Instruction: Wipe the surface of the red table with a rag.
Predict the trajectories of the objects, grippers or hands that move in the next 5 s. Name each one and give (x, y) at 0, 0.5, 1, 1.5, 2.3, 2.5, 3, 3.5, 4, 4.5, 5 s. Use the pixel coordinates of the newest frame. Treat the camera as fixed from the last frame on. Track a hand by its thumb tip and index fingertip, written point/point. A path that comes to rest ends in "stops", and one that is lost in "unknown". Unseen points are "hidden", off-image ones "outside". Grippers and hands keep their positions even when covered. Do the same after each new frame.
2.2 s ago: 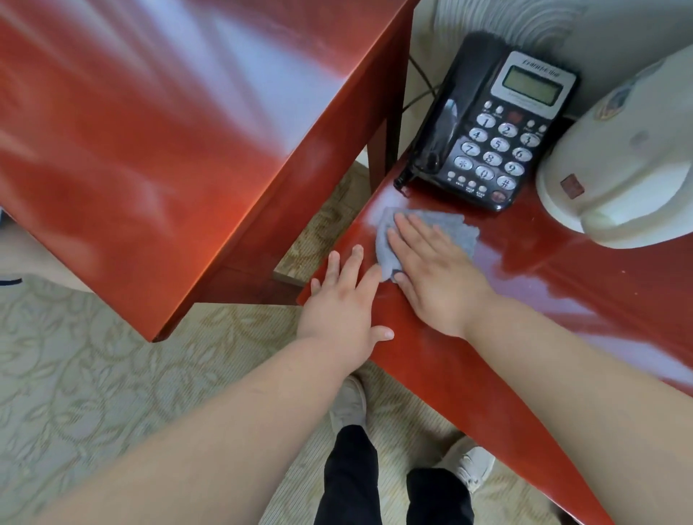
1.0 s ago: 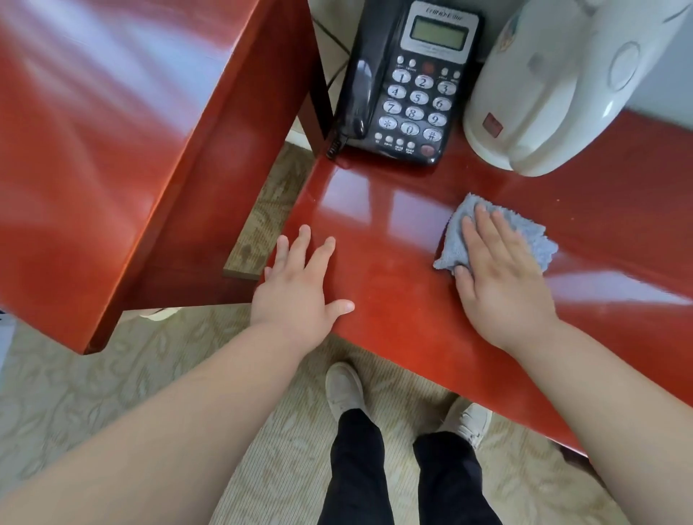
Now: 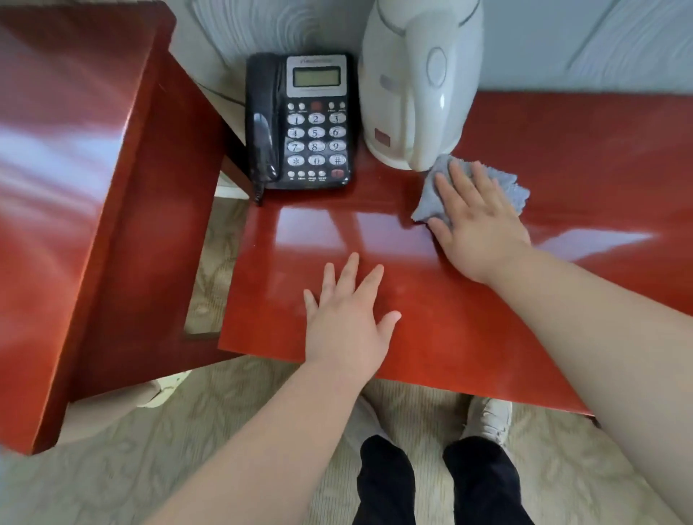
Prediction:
light blue-gray rag: (470, 193) (489, 270) (526, 338) (613, 233) (655, 363) (645, 306) (479, 320) (358, 258) (424, 336) (619, 334) outside
left hand: (397, 308)/(380, 259) (423, 318)/(399, 258) (432, 318)/(403, 262) (520, 298)/(501, 241) (518, 300)/(497, 243) (514, 300)/(496, 243) (394, 357)/(376, 306) (334, 368)/(306, 329) (343, 373)/(328, 329) (531, 358)/(523, 299) outside
right hand: (432, 219)/(442, 179) (463, 306)/(457, 262) (504, 380)/(491, 328) (566, 265)/(571, 218) (625, 399)/(610, 345) (607, 342)/(595, 294) (463, 362)/(445, 315) (333, 300)/(324, 253) (440, 369)/(400, 354) (608, 382)/(587, 326) outside

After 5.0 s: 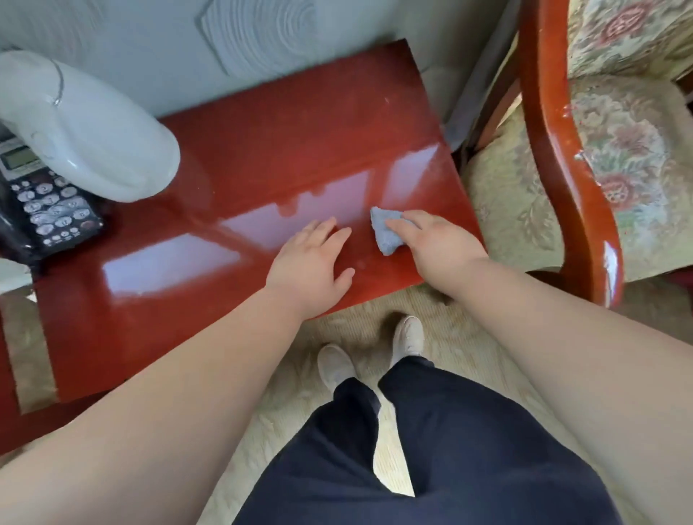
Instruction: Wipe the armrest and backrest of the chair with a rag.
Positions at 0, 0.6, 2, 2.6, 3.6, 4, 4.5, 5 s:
light blue-gray rag: (388, 229) (589, 180) (577, 217) (581, 239) (564, 122) (564, 132) (558, 147) (536, 56)
left hand: (351, 267)/(344, 225) (561, 202)/(534, 149) (539, 239)/(561, 186) (538, 217)/(561, 162) (542, 229)/(558, 175) (533, 229)/(544, 179) (536, 144)/(528, 86) (543, 88)/(523, 30)
right hand: (421, 250)/(389, 221) (627, 216)/(602, 169) (584, 254)/(572, 210) (577, 286)/(581, 223) (570, 160)/(560, 116) (573, 157)/(559, 113) (568, 181)/(558, 138) (543, 106)/(547, 44)

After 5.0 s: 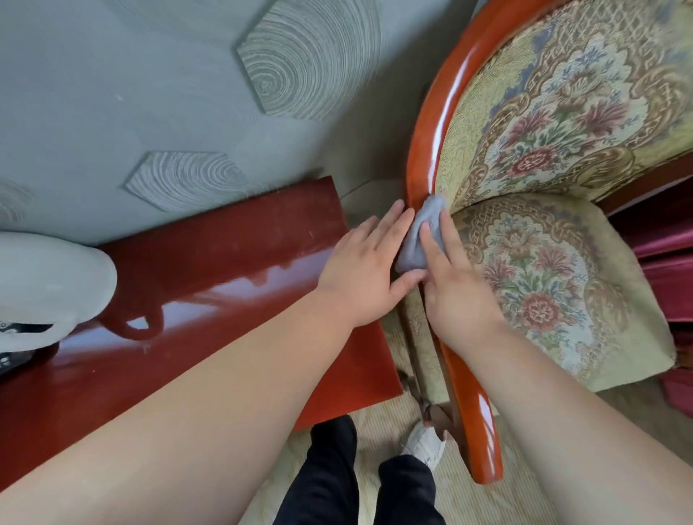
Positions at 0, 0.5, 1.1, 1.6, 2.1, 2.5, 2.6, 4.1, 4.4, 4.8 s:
light blue-gray rag: (419, 233) (423, 199) (443, 166) (510, 17) outside (459, 83) (517, 10) outside outside outside
left hand: (420, 269)/(405, 211) (381, 256)/(403, 219) (397, 247)/(403, 189) (427, 215)/(405, 172) (454, 203)/(410, 162) (448, 206)/(405, 163) (448, 205)/(406, 160) (566, 29)/outside (555, 60)/outside (541, 69)/outside
right hand: (429, 275)/(426, 225) (425, 226)/(430, 176) (454, 212)/(446, 152) (505, 78)/outside (512, 58)/outside (461, 141)/(429, 100) (496, 73)/(480, 12) outside (621, 17)/outside (649, 3)/outside

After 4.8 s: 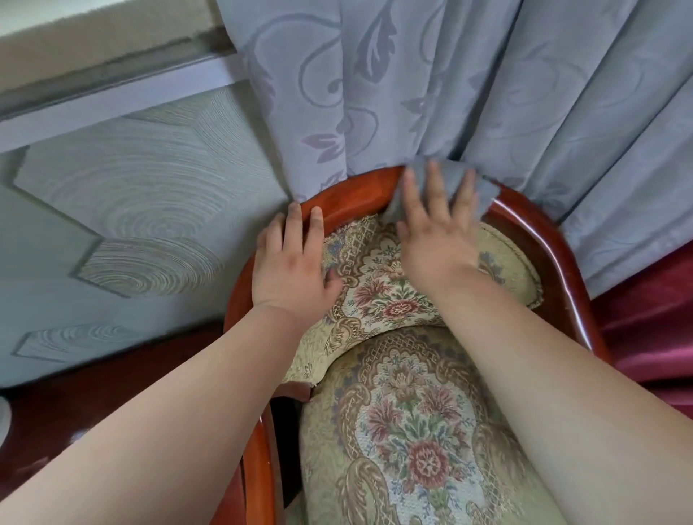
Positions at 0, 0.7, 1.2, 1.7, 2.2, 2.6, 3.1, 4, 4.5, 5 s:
light blue-gray rag: (442, 191) (389, 190) (474, 193) (544, 236) (528, 228) (518, 209) (544, 252) (527, 226) (589, 326) (626, 386)
left hand: (330, 272)/(307, 213) (341, 268)/(308, 214) (355, 268)/(309, 212) (472, 229)/(482, 171) (464, 244)/(469, 177) (464, 246)/(470, 179) (472, 238)/(467, 176) (480, 237)/(466, 175) (535, 294)/(557, 249) (531, 314)/(570, 267)
right hand: (407, 224)/(412, 165) (368, 231)/(351, 175) (445, 219)/(449, 163) (531, 283)/(546, 224) (539, 262)/(547, 212) (520, 236)/(517, 185) (541, 286)/(568, 228) (537, 264)/(546, 205) (570, 352)/(599, 299) (605, 415)/(630, 360)

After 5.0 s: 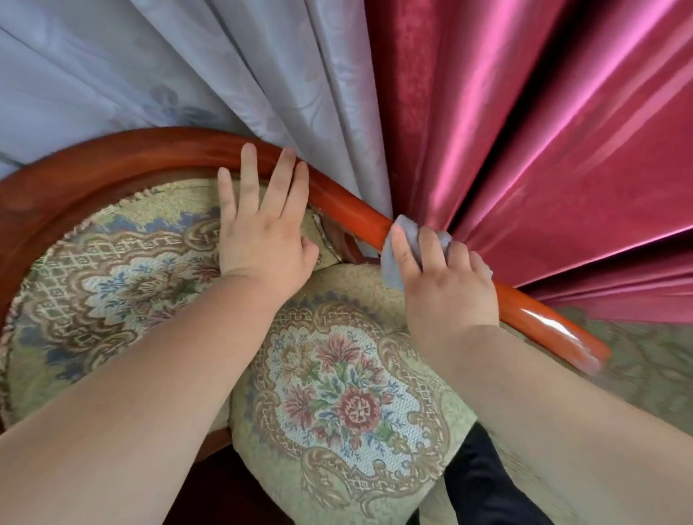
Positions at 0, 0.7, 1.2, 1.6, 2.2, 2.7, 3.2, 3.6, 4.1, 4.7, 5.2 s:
light blue-gray rag: (417, 247) (388, 235) (443, 260) (436, 259) (473, 287) (507, 305) (512, 309) (553, 334) (472, 291) (336, 339) outside
left hand: (303, 239)/(293, 166) (328, 245)/(293, 166) (337, 244)/(297, 166) (381, 294)/(379, 218) (406, 320)/(415, 251) (433, 326)/(464, 254) (434, 327)/(461, 253) (437, 324)/(458, 249) (414, 323)/(422, 251) (217, 494)/(196, 417) outside
right hand: (418, 287)/(405, 219) (376, 250)/(377, 191) (436, 293)/(426, 228) (432, 289)/(422, 226) (487, 325)/(481, 254) (533, 349)/(527, 283) (530, 340)/(538, 276) (557, 360)/(579, 307) (486, 323)/(489, 256) (390, 338)/(364, 318) outside

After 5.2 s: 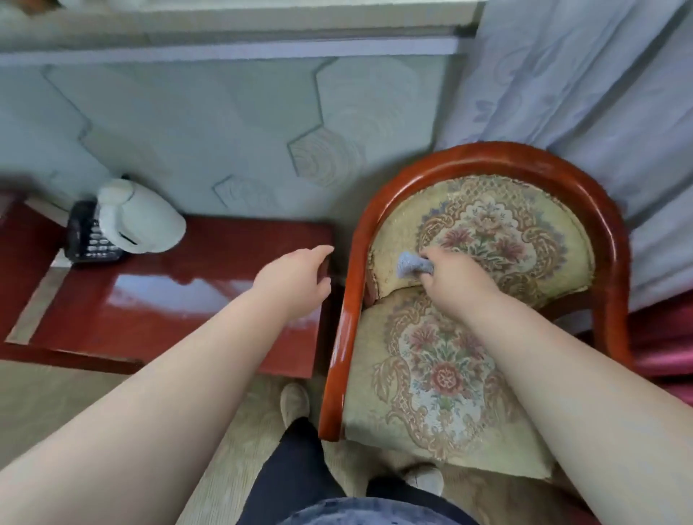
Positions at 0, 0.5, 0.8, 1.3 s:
light blue-gray rag: (413, 264) (296, 244) (287, 235) (288, 223)
left hand: (327, 278)/(331, 244) (249, 249)/(253, 225) (242, 235)/(249, 216) (255, 225)/(262, 209)
right hand: (423, 271)/(425, 262) (305, 249)/(308, 241) (296, 241)/(296, 233) (292, 228)/(296, 221)

